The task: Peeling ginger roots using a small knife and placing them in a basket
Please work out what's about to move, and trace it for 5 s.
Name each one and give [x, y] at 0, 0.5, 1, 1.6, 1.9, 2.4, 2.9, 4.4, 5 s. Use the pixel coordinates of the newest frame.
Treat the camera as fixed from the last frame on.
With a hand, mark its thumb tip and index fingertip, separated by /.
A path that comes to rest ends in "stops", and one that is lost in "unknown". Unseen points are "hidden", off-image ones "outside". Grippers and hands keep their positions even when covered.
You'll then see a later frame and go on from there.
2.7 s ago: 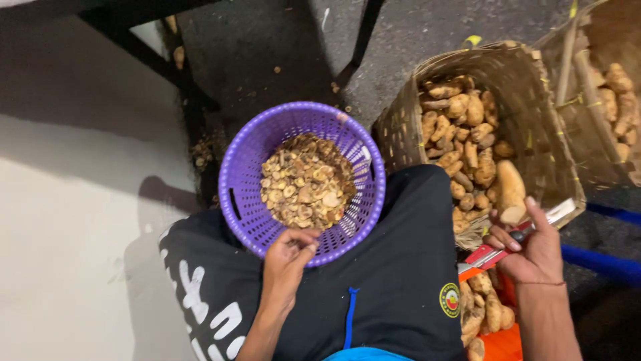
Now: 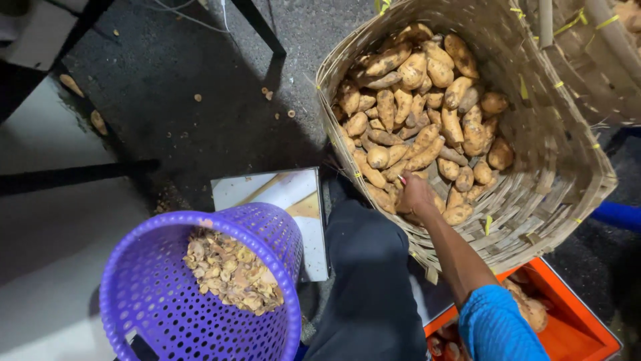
red-handled utility knife: [403, 182] [453, 214] [450, 349] outside outside outside outside outside outside
long curved ginger root: hidden [424, 218] [368, 284] outside outside outside outside outside outside
right hand: [400, 192]/[401, 180] [435, 226]/[443, 220] [403, 315]/[421, 324] outside outside outside outside outside outside

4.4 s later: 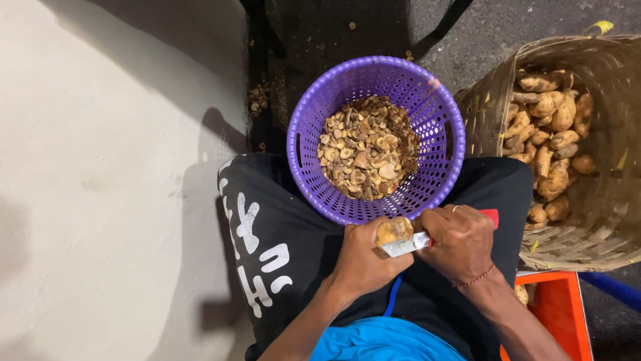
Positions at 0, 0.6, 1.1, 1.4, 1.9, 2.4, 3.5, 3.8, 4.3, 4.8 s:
red-handled utility knife: [433, 238] [435, 239] [431, 238] [457, 207] [424, 238] [421, 232] [429, 239] [437, 226] [430, 232] [447, 221]
long curved ginger root: [394, 236] [393, 233] [393, 236] [393, 251] [384, 248] [385, 255] [389, 239] [389, 244] [395, 247] [389, 242]
left hand: [406, 251]/[397, 242] [412, 245]/[396, 238] [412, 252]/[401, 246] [410, 262]/[404, 239] [404, 256]/[395, 255] [404, 271]/[394, 267] [405, 253]/[392, 249] [406, 258]/[389, 250] [403, 268]/[400, 253] [396, 252]/[386, 235]
right hand: [424, 221]/[431, 235] [423, 224]/[430, 238] [424, 223]/[430, 238] [449, 201]/[453, 208] [407, 226]/[415, 239] [411, 219]/[421, 226] [417, 232]/[429, 238] [421, 224]/[430, 229] [419, 225]/[427, 235] [437, 214]/[443, 220]

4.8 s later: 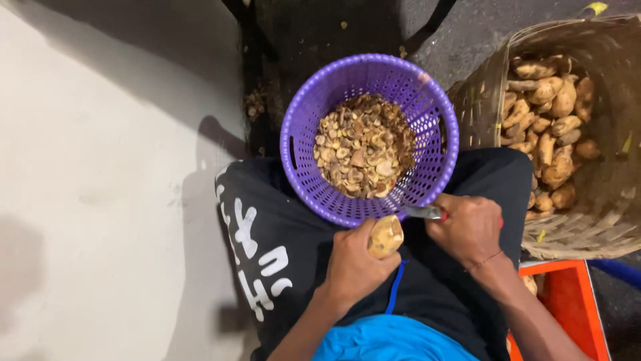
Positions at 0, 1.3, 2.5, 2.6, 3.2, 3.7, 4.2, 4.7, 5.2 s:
red-handled utility knife: [445, 215] [423, 240] [420, 229] [419, 228] [441, 208] [424, 235] [426, 233] [419, 228] [418, 223]
long curved ginger root: [386, 239] [383, 232] [385, 235] [383, 229] [398, 255] [382, 228] [384, 235] stops
left hand: [393, 249]/[382, 232] [392, 241]/[380, 229] [393, 242]/[380, 234] [389, 236]/[380, 225] [412, 258]/[401, 247] [400, 241]/[389, 233] [395, 249]/[385, 244] [391, 243]/[382, 237] [396, 246]/[386, 237]
right hand: [434, 208]/[441, 214] [410, 230]/[421, 239] [407, 219]/[421, 231] [406, 220]/[420, 231] [421, 202]/[435, 208] [411, 226]/[424, 236] [408, 226]/[424, 234] [407, 223]/[420, 231] [409, 221]/[417, 223]

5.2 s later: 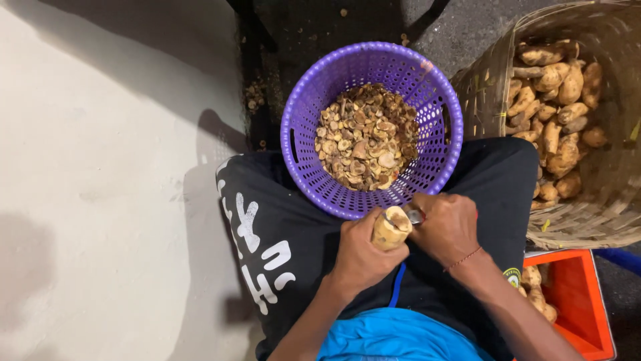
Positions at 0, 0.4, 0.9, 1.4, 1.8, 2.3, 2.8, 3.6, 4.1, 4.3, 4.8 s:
red-handled utility knife: [422, 215] [442, 195] [429, 226] [431, 230] [431, 222] [429, 217] [429, 215] [428, 228] [425, 228] [423, 218] [433, 207]
long curved ginger root: [391, 230] [388, 244] [390, 226] [392, 231] [397, 237] [393, 227] [394, 229] [389, 221] [388, 225] [391, 226] [395, 237]
left hand: [400, 238]/[389, 229] [401, 254]/[386, 249] [408, 242]/[389, 233] [413, 244]/[390, 238] [411, 246]/[394, 238] [408, 236]/[389, 230] [409, 238]/[388, 234] [404, 229]/[385, 223] [406, 239]/[387, 230] [406, 234]/[389, 228] [416, 255]/[396, 244]
right hand: [412, 212]/[420, 214] [427, 201]/[443, 203] [415, 220]/[430, 229] [416, 224]/[429, 233] [417, 214]/[430, 223] [417, 211]/[431, 219] [418, 211]/[430, 215] [415, 223]/[429, 233] [411, 220]/[426, 231] [410, 216]/[427, 224] [417, 206]/[437, 207]

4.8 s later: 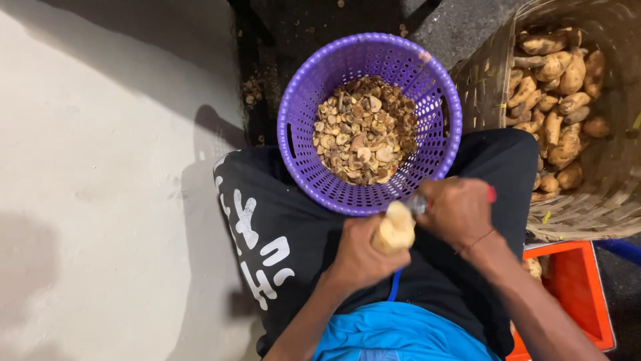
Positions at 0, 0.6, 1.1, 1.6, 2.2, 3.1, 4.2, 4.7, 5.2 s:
red-handled utility knife: [433, 203] [441, 192] [447, 194] [455, 194] [472, 186] [429, 215] [424, 216] [438, 204] [426, 220]
long curved ginger root: [394, 234] [371, 205] [359, 209] [399, 216] [385, 241] [379, 258] [379, 247] [379, 259] [381, 228]
left hand: [414, 252]/[394, 240] [388, 216]/[375, 192] [392, 216]/[378, 202] [381, 233]/[379, 171] [409, 227]/[409, 224] [402, 247]/[399, 244] [396, 241]/[399, 240] [394, 259]/[398, 258] [388, 233]/[379, 226]
right hand: [416, 202]/[436, 202] [435, 197]/[445, 205] [433, 193]/[443, 208] [416, 196]/[410, 183] [429, 182]/[435, 208] [411, 199]/[423, 213] [412, 206]/[421, 217] [426, 197]/[438, 204] [411, 212]/[421, 222]

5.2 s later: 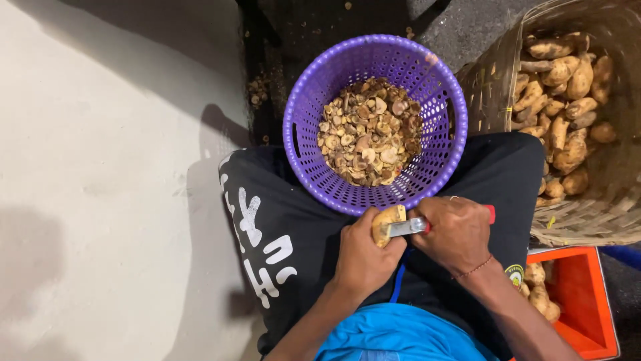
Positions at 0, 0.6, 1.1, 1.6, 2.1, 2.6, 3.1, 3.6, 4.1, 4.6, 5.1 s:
red-handled utility knife: [432, 224] [432, 223] [454, 206] [430, 225] [429, 223] [425, 216] [431, 210] [466, 199] [421, 227] [442, 232] [549, 232]
long curved ginger root: [387, 231] [391, 233] [389, 238] [388, 248] [388, 257] [381, 258] [381, 266] [374, 226] [364, 216] [389, 199] [495, 187]
left hand: [394, 236]/[385, 228] [397, 240]/[388, 235] [404, 245]/[404, 237] [407, 244]/[405, 234] [405, 253]/[406, 242] [397, 255]/[394, 251] [402, 269]/[399, 264] [372, 199]/[377, 208] [352, 201]/[369, 182] [379, 186]/[376, 165] [355, 180]/[362, 180]
right hand: [416, 215]/[426, 225] [418, 213]/[428, 222] [445, 206]/[450, 213] [414, 214]/[424, 225] [413, 201]/[431, 222] [409, 202]/[421, 218] [423, 203]/[432, 204] [439, 199]/[442, 211] [386, 231]/[382, 227] [406, 220]/[400, 205] [524, 211]/[511, 200]

